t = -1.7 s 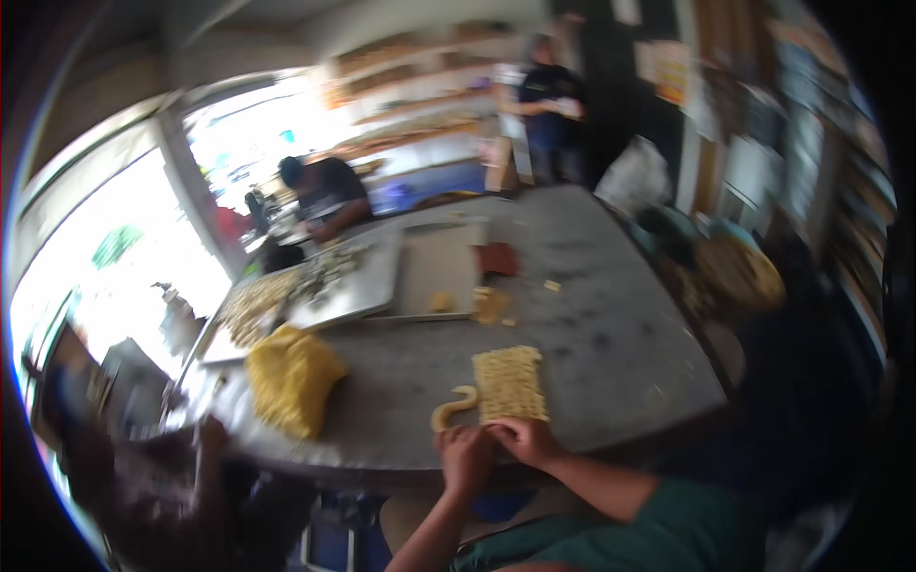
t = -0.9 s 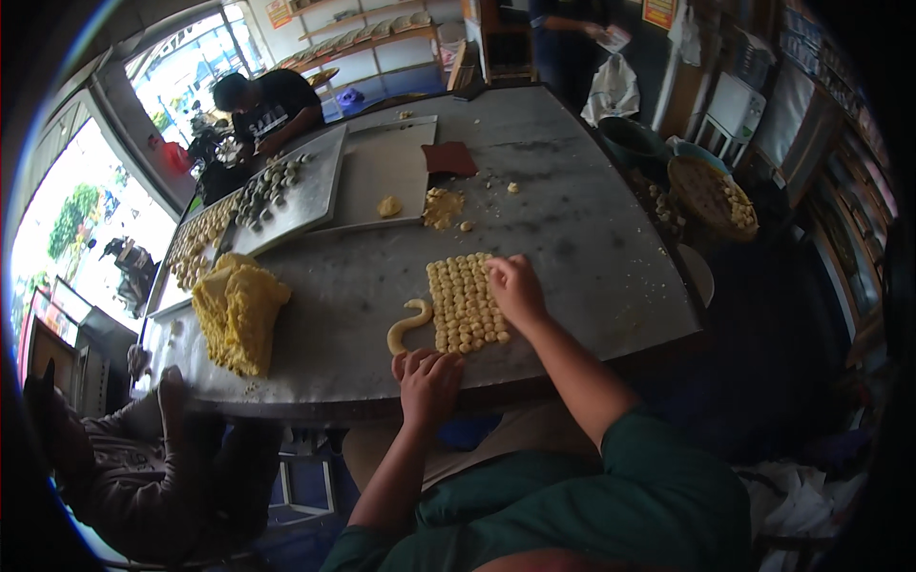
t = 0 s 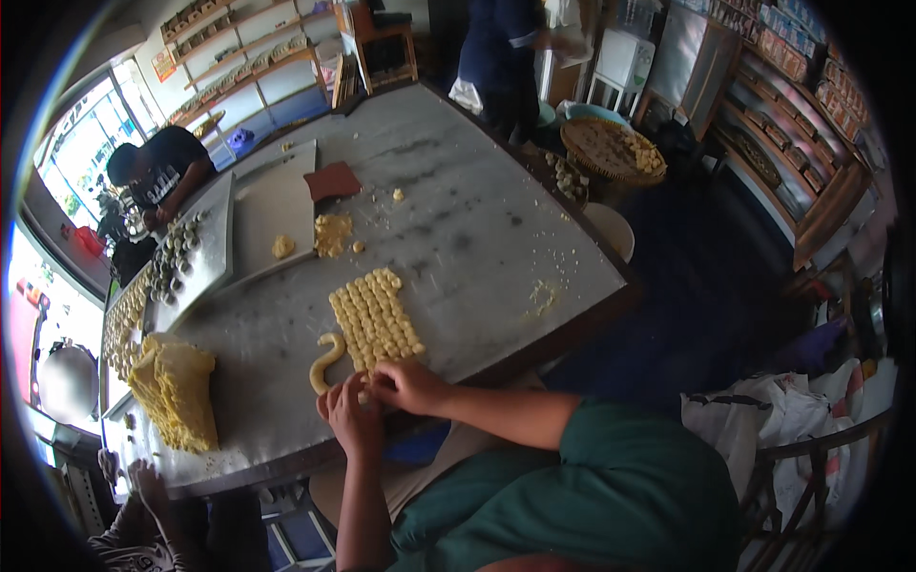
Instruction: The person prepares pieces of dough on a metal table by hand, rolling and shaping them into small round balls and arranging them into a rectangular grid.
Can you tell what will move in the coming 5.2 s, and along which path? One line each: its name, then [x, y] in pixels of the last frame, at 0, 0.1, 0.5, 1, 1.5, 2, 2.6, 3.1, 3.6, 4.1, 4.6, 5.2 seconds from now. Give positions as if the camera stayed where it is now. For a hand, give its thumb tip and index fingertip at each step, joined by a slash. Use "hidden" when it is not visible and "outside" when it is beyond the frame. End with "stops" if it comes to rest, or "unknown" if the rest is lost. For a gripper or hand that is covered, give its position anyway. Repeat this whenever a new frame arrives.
small dough ball: hidden hidden hidden hidden hidden hidden hidden hidden hidden hidden [408, 301] [392, 312]
left hand: [371, 389]/[360, 375] [370, 390]/[360, 380] [363, 395]/[357, 388] [374, 392]/[368, 390] [375, 388]/[367, 385] [377, 392]/[365, 376] [379, 394]/[370, 391] [384, 387]/[375, 385] [384, 390]/[371, 376] [385, 391]/[378, 387] [391, 385]/[384, 382] [384, 384]/[370, 368]
right hand: [370, 389]/[374, 381] [372, 378]/[372, 373] [365, 391]/[361, 381] [389, 296]/[389, 286] [400, 296]/[395, 289] [376, 382]/[379, 377] [377, 368]/[377, 360] [406, 292]/[405, 284] [379, 386]/[380, 375] [380, 378]/[379, 372] [417, 300]/[410, 291] [381, 378]/[387, 372]

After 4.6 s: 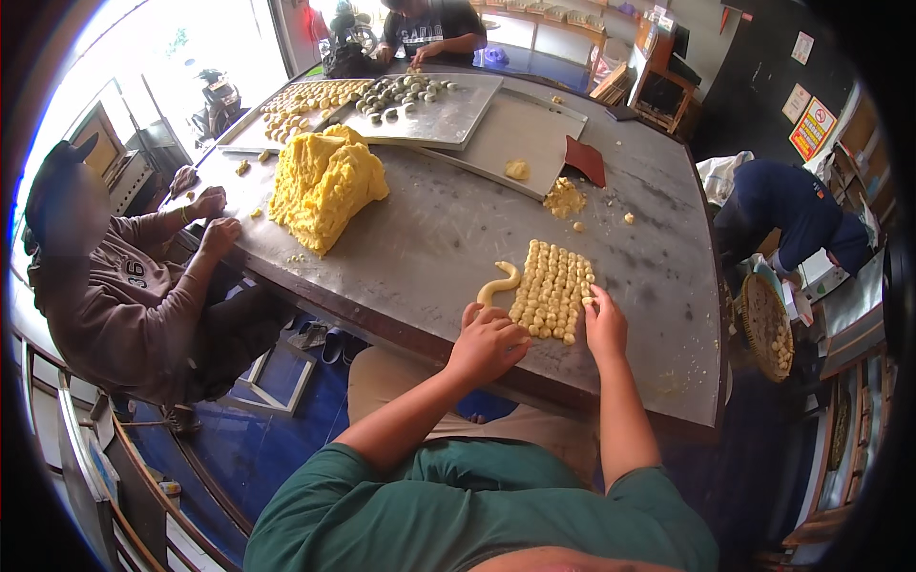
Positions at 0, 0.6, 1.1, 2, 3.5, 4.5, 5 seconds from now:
left hand: [526, 345]/[522, 338] [521, 339]/[523, 319] [519, 340]/[519, 333] [521, 339]/[522, 323] [504, 331]/[498, 320] [499, 335]/[500, 327] [517, 339]/[512, 331]
right hand: [588, 305]/[589, 294] [520, 333]/[526, 333] [528, 331]/[530, 325] [553, 325]/[559, 315] [544, 327]/[555, 312] [510, 336]/[515, 325] [572, 322]/[574, 316]

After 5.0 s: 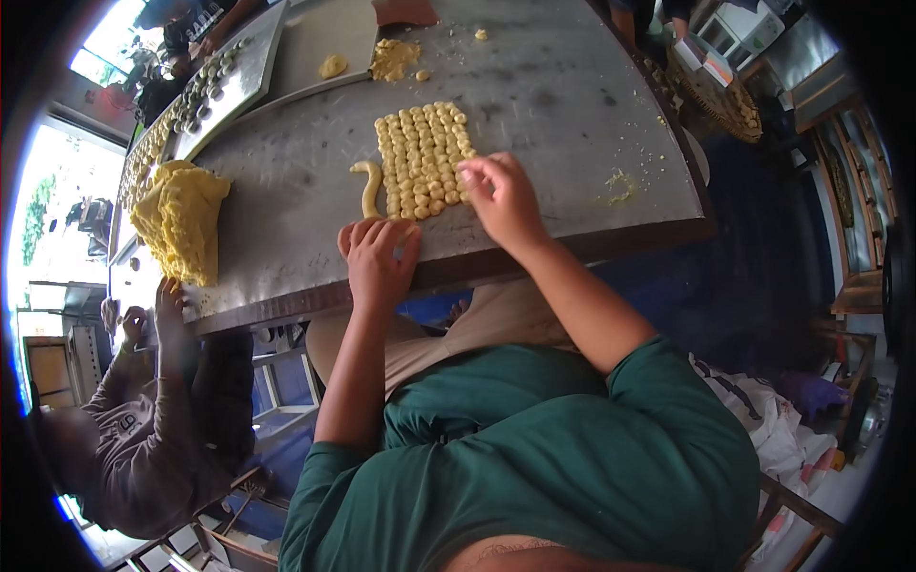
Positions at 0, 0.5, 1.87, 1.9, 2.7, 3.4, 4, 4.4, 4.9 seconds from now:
left hand: [415, 231]/[406, 225] [415, 233]/[410, 224] [403, 238]/[395, 231] [407, 236]/[398, 229] [405, 239]/[396, 224] [402, 240]/[395, 225] [396, 244]/[390, 239] [411, 238]/[404, 231] [351, 237]/[330, 226]
right hand: [464, 178]/[464, 170] [475, 192]/[467, 179] [430, 210]/[429, 203] [443, 206]/[441, 198] [431, 219]/[431, 195] [404, 231]/[400, 215] [405, 231]/[400, 220] [470, 209]/[468, 195] [474, 205]/[472, 200]

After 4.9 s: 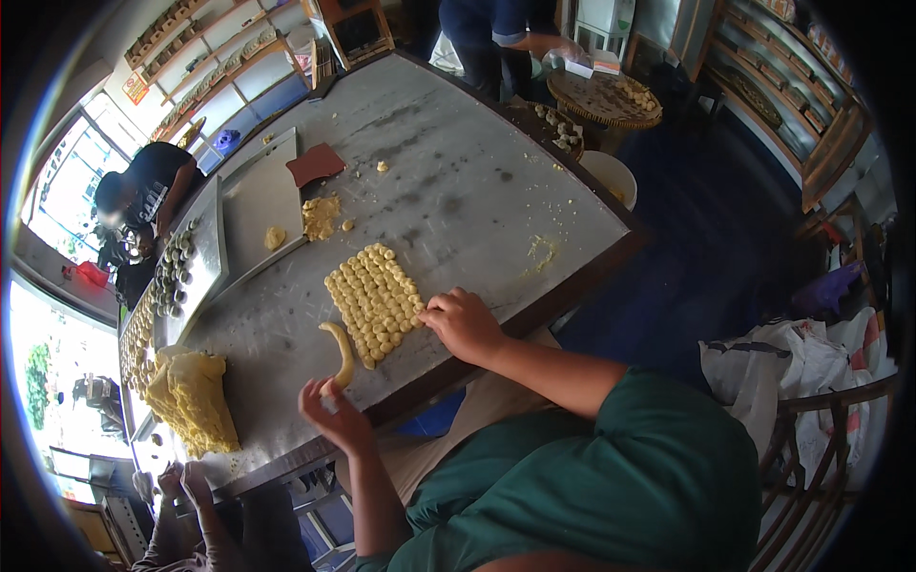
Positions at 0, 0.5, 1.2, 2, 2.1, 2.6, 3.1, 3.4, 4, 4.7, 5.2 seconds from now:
yellow dough rope: [345, 353] [335, 342] [382, 371] [340, 388] stops
small dough ball: hidden hidden hidden hidden hidden hidden [402, 306] [392, 237] stops
left hand: [339, 383]/[319, 379] [350, 358]/[324, 345] [373, 379]/[366, 371] [401, 355]/[390, 346] [399, 358]/[388, 349] [396, 364]/[390, 358] [418, 366]/[410, 360] [417, 364]/[408, 358] [404, 366]/[394, 358] [414, 365]/[408, 359] [414, 358]/[405, 356]
right hand: [429, 322]/[426, 319] [421, 327]/[416, 318] [396, 381]/[384, 357] [399, 345]/[397, 333] [399, 347]/[396, 335] [401, 359]/[395, 346] [407, 307]/[401, 299] [391, 236]/[387, 224] [393, 365]/[397, 348] [410, 351]/[404, 342] [412, 239]/[404, 229]

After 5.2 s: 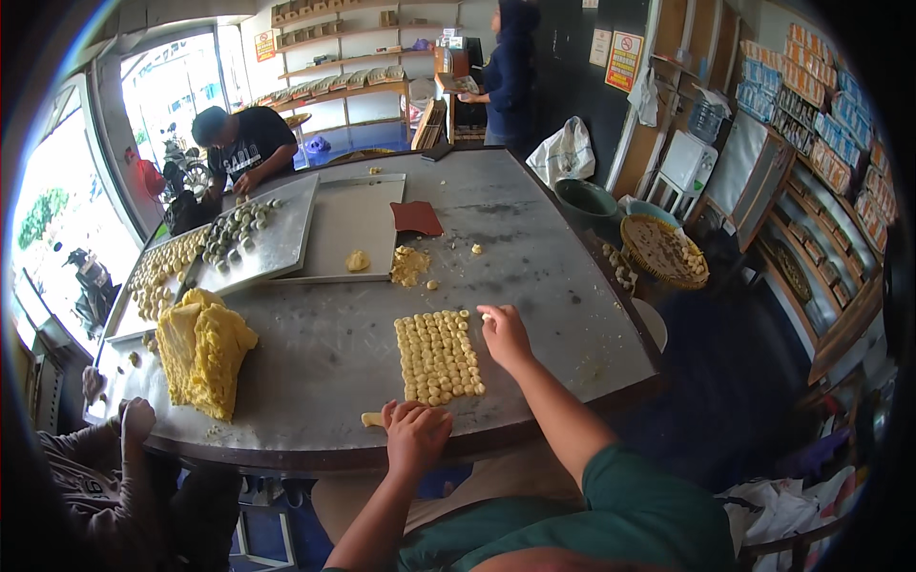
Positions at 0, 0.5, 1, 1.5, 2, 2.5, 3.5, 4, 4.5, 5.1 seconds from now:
small dough ball: [485, 317] [470, 318] stops
left hand: [448, 420]/[441, 416] [450, 418]/[442, 412] [444, 417]/[435, 402] [447, 420]/[442, 413] [446, 418]/[440, 415] [441, 416]/[436, 413] [436, 414]/[426, 390] [439, 417]/[434, 409] [447, 417]/[439, 412] [444, 413]/[438, 403]
right hand: [482, 321]/[478, 310] [472, 323]/[469, 310] [440, 413]/[445, 407] [449, 411]/[447, 401] [480, 329]/[479, 322] [471, 333]/[467, 324] [436, 413]/[440, 409] [440, 407]/[439, 396] [475, 338]/[474, 325] [463, 364]/[462, 354]

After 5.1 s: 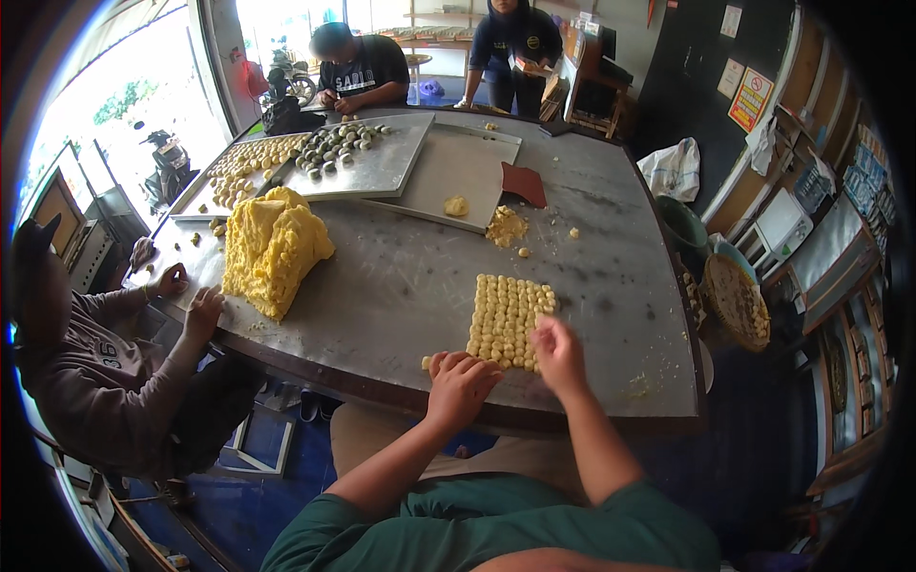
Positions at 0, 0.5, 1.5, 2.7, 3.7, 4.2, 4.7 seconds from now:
left hand: [499, 378]/[497, 367] [492, 378]/[488, 365] [499, 379]/[494, 371] [494, 379]/[493, 369] [505, 380]/[500, 370] [492, 374]/[489, 357] [476, 375]/[477, 374]
right hand: [533, 337]/[535, 328] [497, 369]/[496, 361] [548, 314]/[551, 296] [497, 374]/[500, 362] [552, 338]/[554, 325] [498, 363]/[499, 363] [489, 369]/[488, 363]

